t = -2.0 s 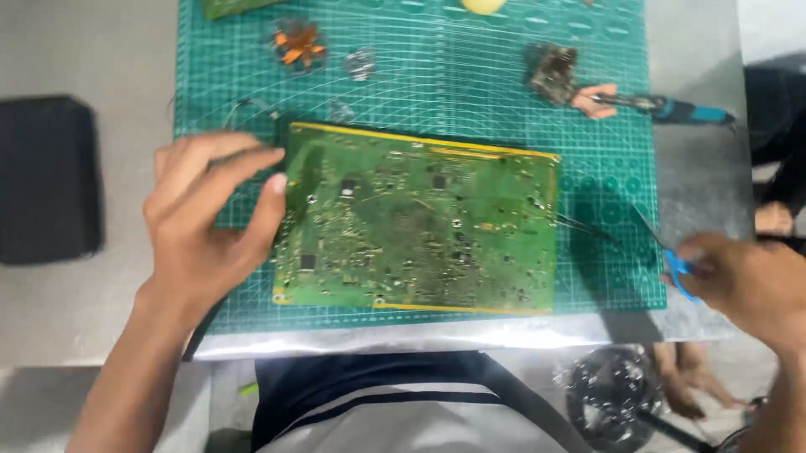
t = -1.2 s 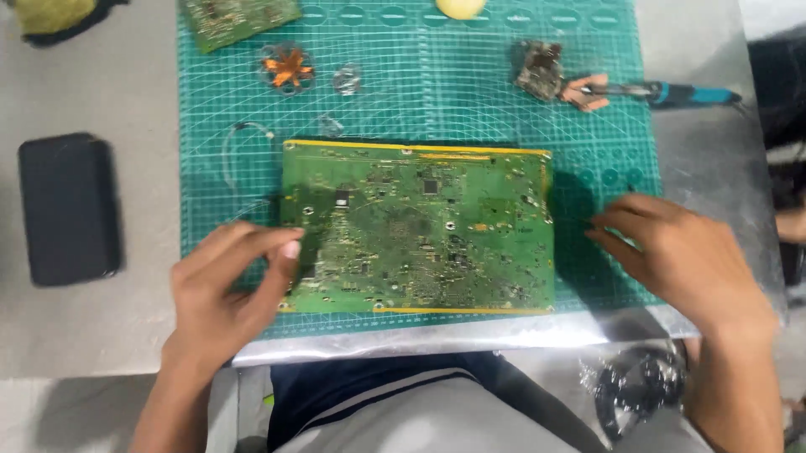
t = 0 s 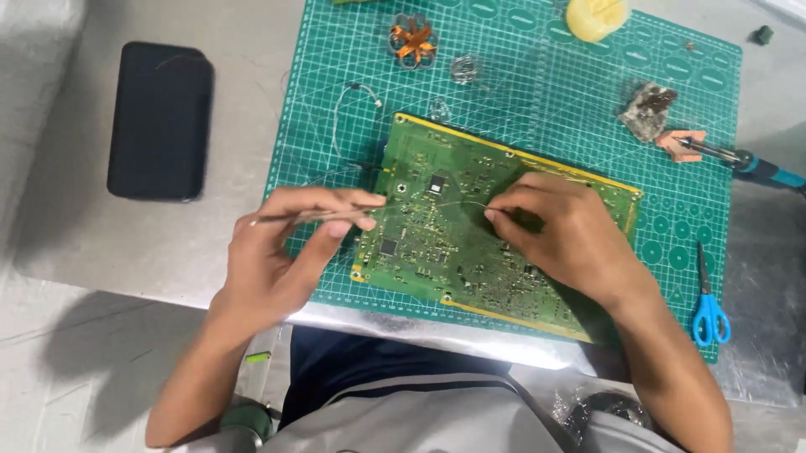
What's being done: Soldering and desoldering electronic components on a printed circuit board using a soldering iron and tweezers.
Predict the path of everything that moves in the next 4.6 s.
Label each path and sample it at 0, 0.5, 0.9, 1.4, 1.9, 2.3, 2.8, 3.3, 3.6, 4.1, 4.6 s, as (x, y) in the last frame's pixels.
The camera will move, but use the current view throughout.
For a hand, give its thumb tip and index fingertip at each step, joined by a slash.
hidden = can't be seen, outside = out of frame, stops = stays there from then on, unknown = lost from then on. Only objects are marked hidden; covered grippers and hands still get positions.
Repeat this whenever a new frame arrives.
metal tweezers: (315, 216) (325, 220) (357, 262) (418, 146) (423, 139) (420, 136) (422, 146) (411, 141) (388, 133) (387, 134) (425, 136)
teal and black soldering iron: (746, 161) (746, 161) (746, 161) (746, 161) (746, 161) (746, 161) (746, 161) (746, 161) (746, 161) (743, 169) (679, 198)
thin strand of wire: (463, 203) (425, 181) hidden hidden hidden hidden hidden hidden hidden hidden hidden
left hand: (344, 225)/(352, 211) (322, 224)/(330, 214) (348, 260)/(356, 253) (408, 152)/(415, 144) (415, 150)/(421, 131) (415, 149)/(419, 125) (417, 153)/(411, 148) (415, 150)/(406, 148) (419, 151)/(416, 141) (421, 154)/(411, 154) (410, 154)/(403, 157)
right hand: (490, 214)/(488, 213) (434, 200)/(432, 199) (425, 209)/(421, 202) (420, 203)/(420, 198) (420, 199)/(420, 193) (420, 197)/(419, 192) (419, 198)/(418, 191) (438, 217)/(436, 201) (636, 249)/(632, 234) (784, 158)/(766, 186) unknown

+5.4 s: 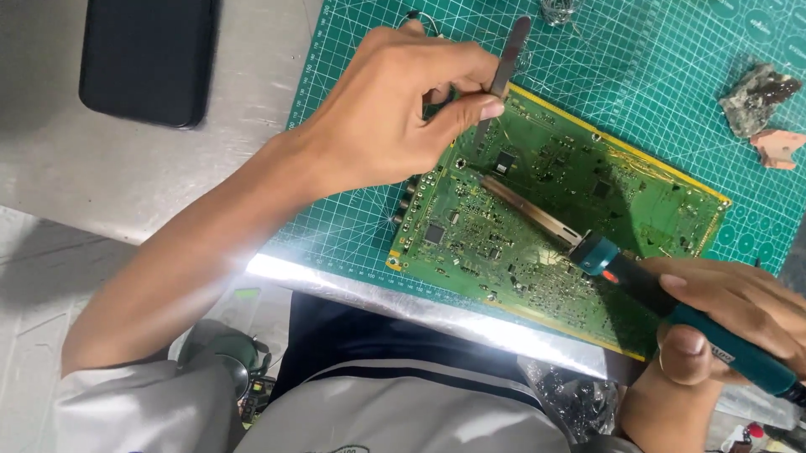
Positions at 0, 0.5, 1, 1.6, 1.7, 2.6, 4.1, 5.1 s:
teal and black soldering iron: (597, 255) (589, 251) (589, 251) (599, 253) (597, 253) (598, 248) (630, 254) (626, 253)
right hand: (668, 344)/(665, 278) (656, 343)/(660, 278) (653, 348)/(657, 279) (666, 340)/(666, 285) (660, 339)/(660, 284) (660, 318)/(655, 275) (642, 325)/(642, 286) (647, 319)/(646, 285)

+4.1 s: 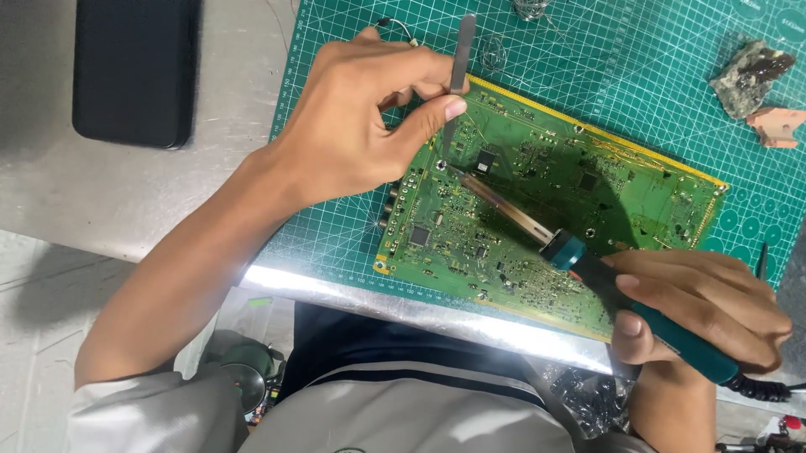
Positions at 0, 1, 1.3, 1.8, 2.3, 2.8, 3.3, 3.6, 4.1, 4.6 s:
metal tweezers: (457, 83) (455, 82) (453, 76) (447, 71) stops
teal and black soldering iron: (564, 250) (565, 249) (573, 240) (594, 203) (595, 202) (593, 205) stops
left hand: (462, 102)/(456, 103) (460, 99)/(448, 103) (457, 92)/(436, 105) (451, 86)/(428, 102) (450, 84)/(435, 97) (451, 83)/(434, 99) (450, 84)/(436, 96) (451, 83)/(433, 99) (449, 84)/(436, 96) (449, 83)/(438, 93)
right hand: (617, 318)/(619, 278) (623, 312)/(623, 277) (654, 294)/(649, 260) (688, 216)/(665, 208) (688, 216)/(667, 208) (687, 221)/(667, 210) (685, 222)/(666, 211) (685, 221)/(663, 212) (689, 224)/(668, 212) (691, 231)/(675, 213)

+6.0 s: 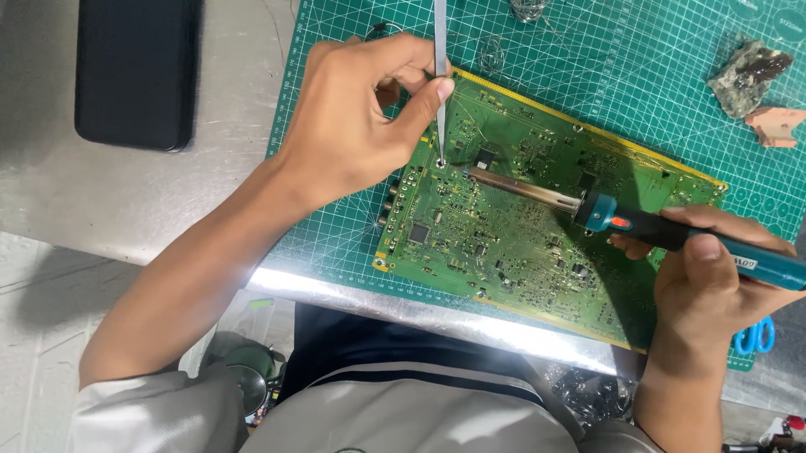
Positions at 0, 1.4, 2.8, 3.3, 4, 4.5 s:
metal tweezers: (441, 73) (432, 58) (384, 54) (391, 66) stops
teal and black soldering iron: (598, 211) (594, 203) (581, 212) stops
left hand: (446, 86)/(434, 94) (444, 79)/(444, 66) (400, 66)/(395, 56) (395, 75)/(396, 68) (402, 74)/(398, 63) (405, 78)/(400, 70)
right hand: (691, 236)/(682, 219) (690, 224)/(668, 208) (665, 243)/(654, 215) (666, 244)/(661, 219) stops

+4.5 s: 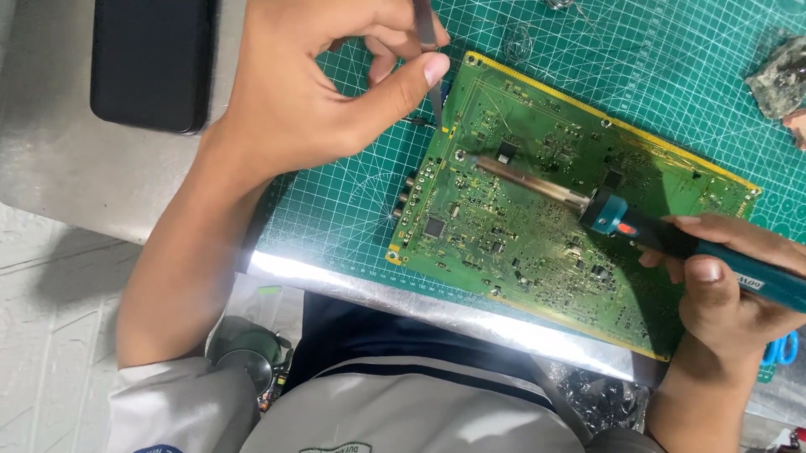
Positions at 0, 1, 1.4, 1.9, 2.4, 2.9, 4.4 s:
metal tweezers: (428, 45) outside outside outside outside outside outside
teal and black soldering iron: (606, 213) (784, 206) outside outside outside outside outside
left hand: (437, 60)/(432, 51) outside outside outside outside outside outside

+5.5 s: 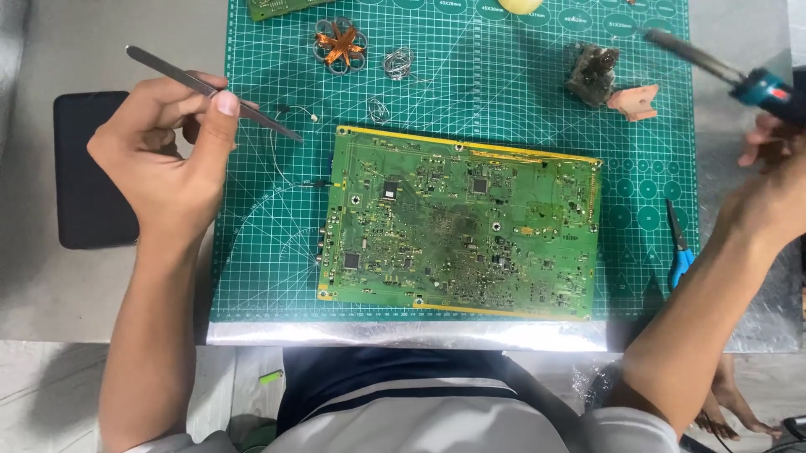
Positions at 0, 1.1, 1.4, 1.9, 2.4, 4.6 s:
metal tweezers: (214, 93) (215, 95) (215, 95) (214, 96) (212, 96) (229, 99)
teal and black soldering iron: (761, 89) (691, 48) (679, 50) (699, 51) (794, 75) (707, 117)
left hand: (227, 95)/(216, 103) (226, 96)/(220, 101) (226, 95)/(221, 99) (227, 97)/(219, 103) (224, 97)/(222, 97) (245, 98)/(220, 116)
right hand: outside/(788, 115) (767, 24)/(766, 13) (744, 30)/(750, 12) (792, 28)/(775, 32) outside (744, 103)/(731, 103)

